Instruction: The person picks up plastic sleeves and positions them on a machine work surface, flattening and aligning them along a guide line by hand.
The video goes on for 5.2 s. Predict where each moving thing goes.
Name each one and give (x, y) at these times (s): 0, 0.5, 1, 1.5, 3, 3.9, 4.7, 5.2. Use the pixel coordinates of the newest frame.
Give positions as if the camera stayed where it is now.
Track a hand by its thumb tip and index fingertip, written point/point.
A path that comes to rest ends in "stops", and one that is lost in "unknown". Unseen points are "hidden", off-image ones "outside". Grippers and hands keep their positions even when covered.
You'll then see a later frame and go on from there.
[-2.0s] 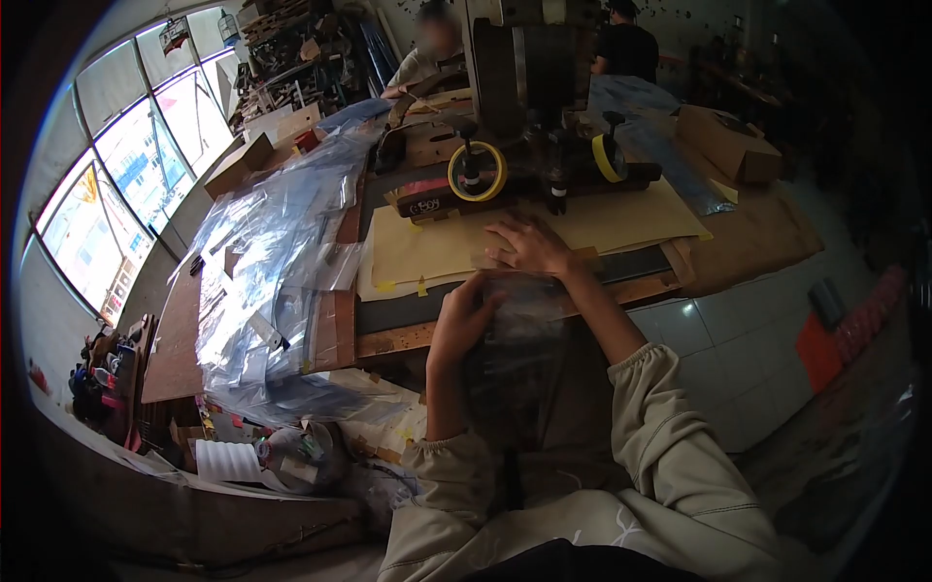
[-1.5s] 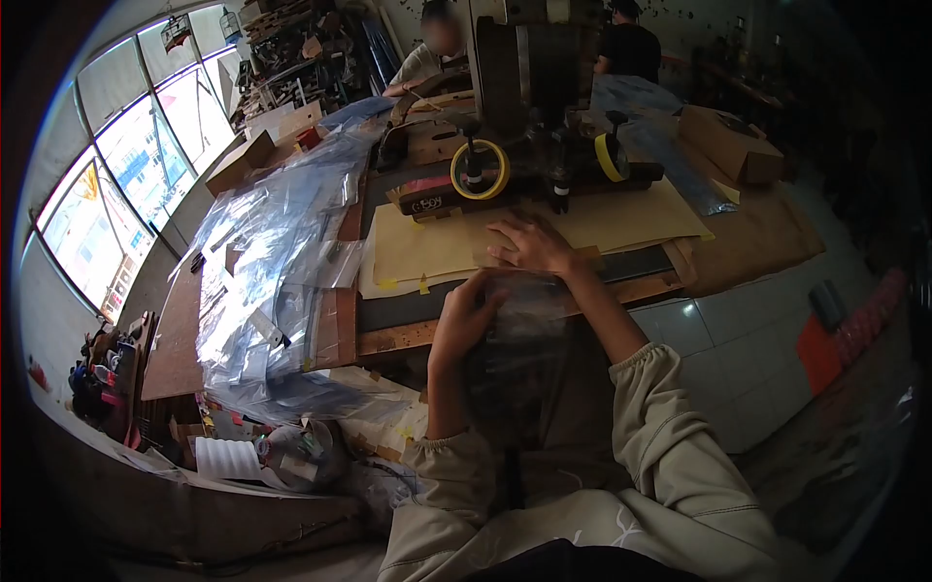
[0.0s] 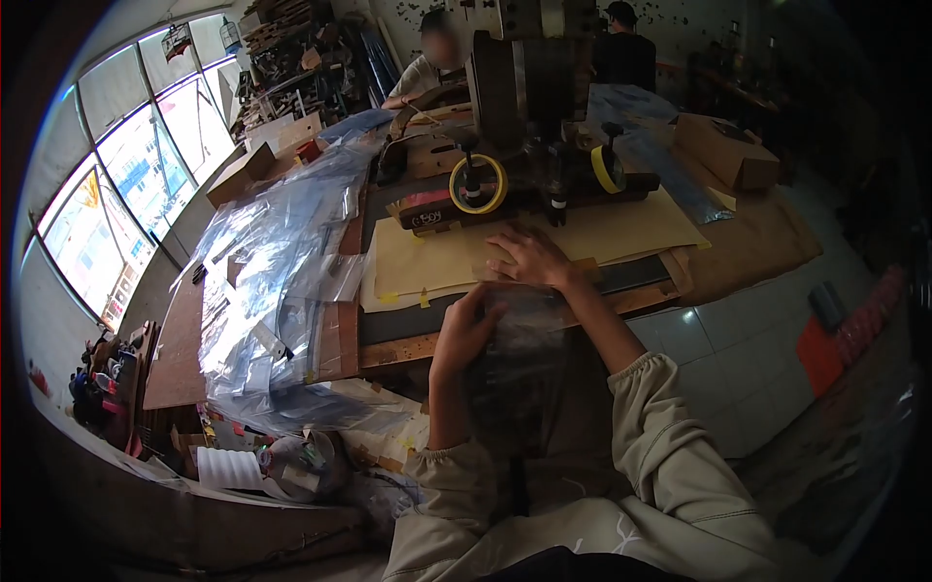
left hand: (506, 307)/(504, 286) (504, 308)/(504, 285) (504, 308)/(505, 285) (504, 308)/(501, 287) (504, 308)/(501, 288) (504, 308)/(503, 285) (500, 303)/(479, 290) (500, 304)/(481, 292)
right hand: (491, 264)/(492, 238) (491, 265)/(491, 238) (490, 267)/(490, 238) (490, 265)/(491, 237) (491, 264)/(492, 238) (490, 263)/(492, 240) (504, 267)/(505, 261) (505, 268)/(505, 263)

